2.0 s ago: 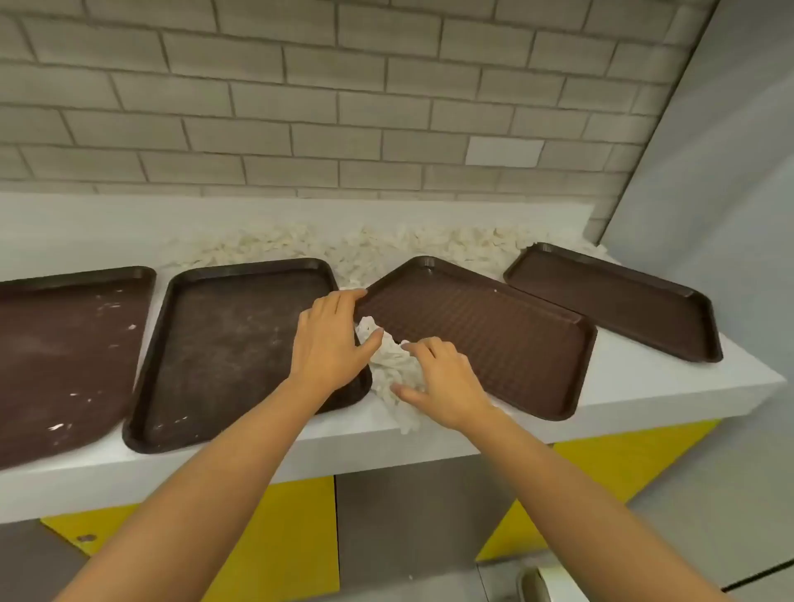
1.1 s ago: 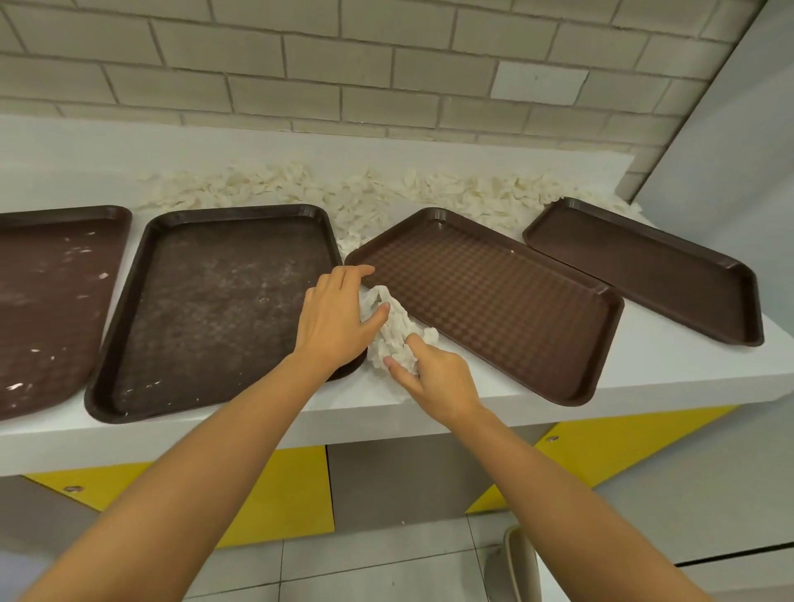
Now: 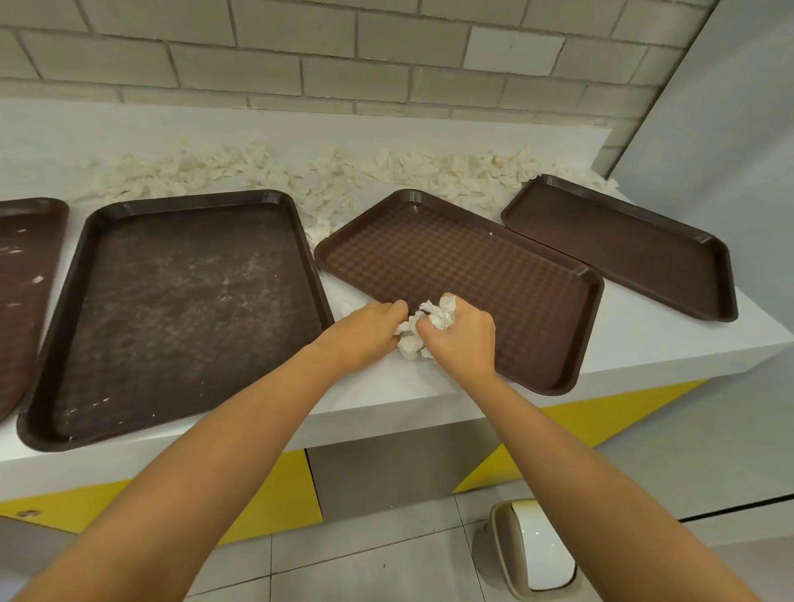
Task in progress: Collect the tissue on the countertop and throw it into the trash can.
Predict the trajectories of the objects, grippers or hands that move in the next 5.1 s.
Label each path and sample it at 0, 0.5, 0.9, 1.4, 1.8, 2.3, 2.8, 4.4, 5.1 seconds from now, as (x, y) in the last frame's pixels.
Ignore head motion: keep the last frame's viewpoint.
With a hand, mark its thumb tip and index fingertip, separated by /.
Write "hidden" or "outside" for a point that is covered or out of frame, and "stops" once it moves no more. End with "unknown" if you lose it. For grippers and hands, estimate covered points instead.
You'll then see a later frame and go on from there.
crumpled white tissue wad: (419, 329) (430, 328) (452, 367) (519, 459) (601, 519) (609, 544) (558, 559) (544, 549) hidden
white swing lid of trash can: (543, 549) (543, 549) (543, 549) (543, 549) (543, 549) (543, 549) (543, 549) (537, 514) (558, 551)
left hand: (404, 332)/(395, 327) (411, 317)/(399, 321) (436, 335)/(425, 378) (521, 424)/(507, 468) (583, 491)/(575, 534) (590, 528)/(594, 564) (551, 538)/(551, 566) (547, 570)/(544, 565) (577, 575)/(573, 562)
right hand: (423, 315)/(440, 327) (459, 315)/(473, 328) (472, 358)/(488, 374) (540, 453)/(559, 468) (630, 517)/(655, 528) (623, 537)/(635, 543) (563, 550)/(563, 547) (549, 548)/(541, 554) (587, 564)/(578, 564)

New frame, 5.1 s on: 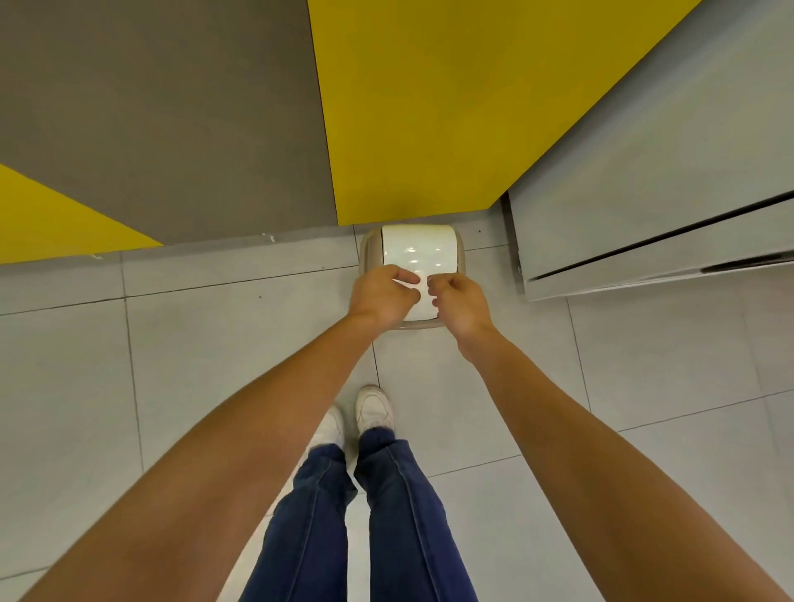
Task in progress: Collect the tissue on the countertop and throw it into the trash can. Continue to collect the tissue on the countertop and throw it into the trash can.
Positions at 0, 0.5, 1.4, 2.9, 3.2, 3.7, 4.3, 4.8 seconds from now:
left hand: (415, 292)/(418, 279) (280, 114)/(285, 68) unknown
right hand: (435, 279)/(427, 281) (349, 6)/(349, 20) unknown

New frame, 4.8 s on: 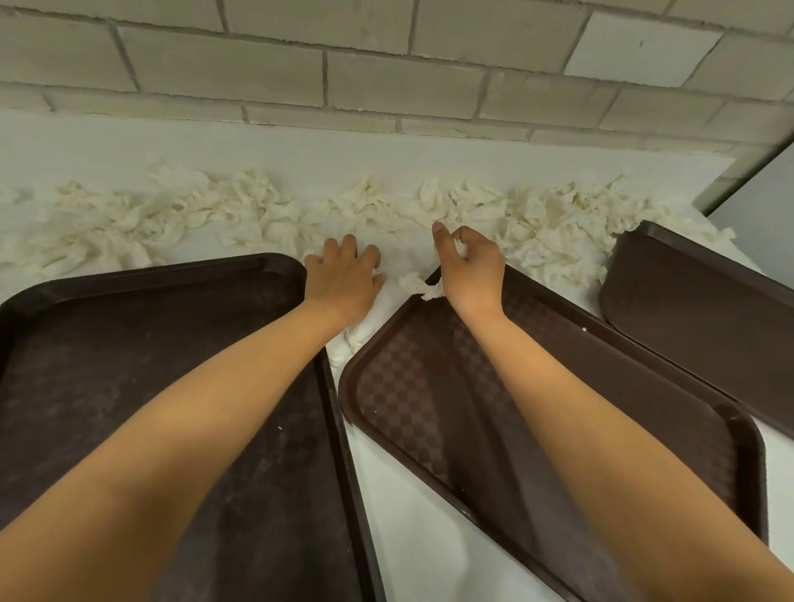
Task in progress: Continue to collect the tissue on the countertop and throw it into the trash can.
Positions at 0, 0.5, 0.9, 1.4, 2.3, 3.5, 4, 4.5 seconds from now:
long white tissue strip: (426, 287) (420, 290) (421, 295) (444, 315) (551, 567) outside outside outside
bunch of white tissue shreds: (370, 298) (362, 303) (368, 317) (395, 357) outside outside outside outside
left hand: (383, 269)/(370, 255) (393, 250)/(370, 266) (389, 235)/(381, 254) (372, 269)/(363, 278) (448, 478)/(436, 551) outside outside outside
right hand: (439, 221)/(444, 259) (428, 227)/(438, 266) (422, 235)/(439, 268) (443, 262)/(477, 299) (560, 467)/(598, 550) outside outside outside

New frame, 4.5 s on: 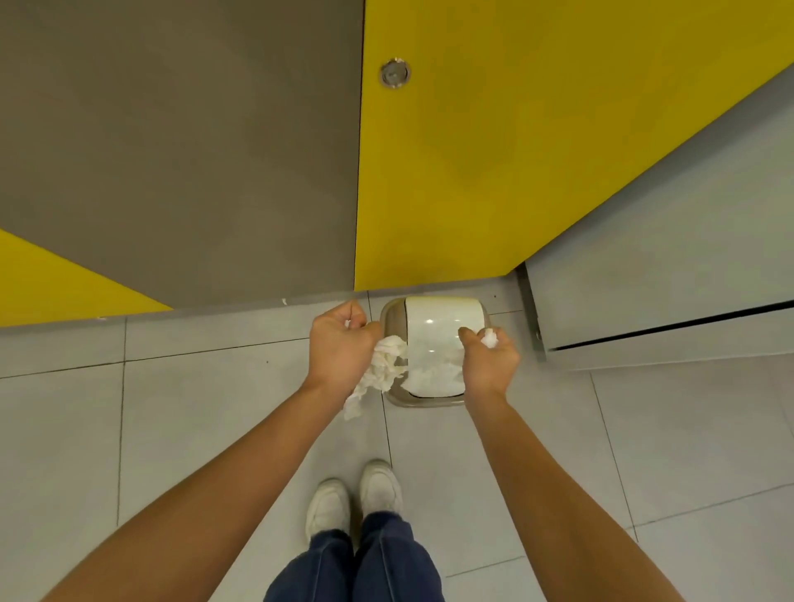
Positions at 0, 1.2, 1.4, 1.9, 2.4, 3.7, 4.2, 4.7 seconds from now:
white swing lid of trash can: (442, 341) (448, 317) (447, 316) (447, 316) (446, 319) (453, 333) stops
bunch of white tissue shreds: (380, 366) (444, 374) (458, 386) (437, 355) hidden hidden hidden hidden
left hand: (370, 334)/(354, 335) (430, 357)/(427, 359) (447, 358)/(450, 364) (458, 372)/(468, 364) (444, 380)/(452, 374) unknown
right hand: (461, 331)/(474, 341) (456, 355)/(452, 358) (462, 359)/(450, 359) (477, 356)/(463, 362) (470, 355)/(455, 357) unknown

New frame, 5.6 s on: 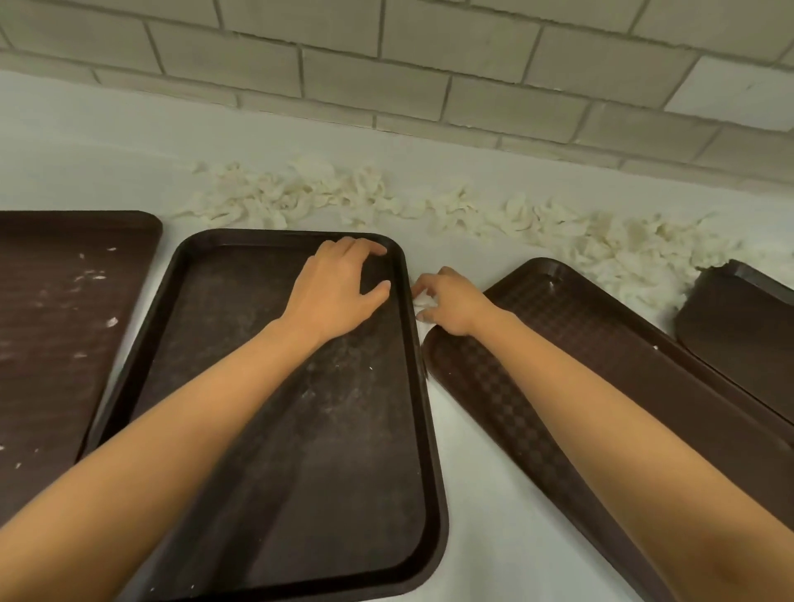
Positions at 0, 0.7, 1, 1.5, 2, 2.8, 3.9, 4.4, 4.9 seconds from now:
small white tissue piece: (423, 305) (457, 267) (488, 258) (513, 267) (510, 275) (492, 270) (555, 387) outside outside
clump of white tissue shreds: (452, 209) (452, 209) (452, 209) (452, 209) (476, 223) (459, 238) (510, 367) outside outside
left hand: (388, 281)/(380, 247) (433, 231)/(427, 206) (467, 211)/(460, 186) (478, 215)/(467, 204) (479, 200)/(462, 210) (455, 196)/(446, 198) (493, 316)/(480, 344) (618, 560)/outside outside
right hand: (416, 312)/(412, 293) (466, 245)/(459, 238) (499, 234)/(492, 232) (522, 238)/(511, 249) (520, 229)/(504, 252) (493, 243)/(511, 245) (554, 339)/(595, 361) (681, 552)/outside outside

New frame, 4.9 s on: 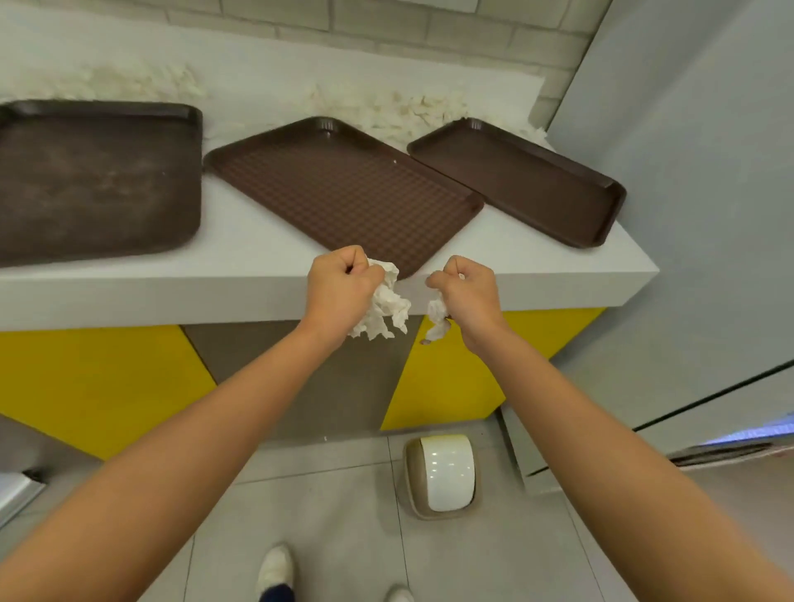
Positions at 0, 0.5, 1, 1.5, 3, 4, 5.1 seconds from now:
white swing lid of trash can: (448, 472) (448, 472) (448, 472) (448, 472) (447, 448) (451, 473) (451, 473)
small white tissue piece: (435, 319) (484, 414) (465, 456) (454, 488) hidden hidden hidden
clump of white tissue shreds: (385, 305) (457, 407) (437, 447) (430, 483) hidden hidden hidden
left hand: (371, 275)/(353, 282) (437, 381)/(430, 389) (426, 431)/(421, 436) (419, 470)/(416, 474) (455, 493)/(449, 482) (449, 466)/(448, 455) (234, 341)/(233, 321)
right hand: (430, 281)/(455, 285) (472, 376)/(496, 390) (464, 437)/(476, 447) (451, 487)/(453, 485) (469, 480)/(464, 483) (470, 446)/(460, 449) (281, 301)/(267, 302)

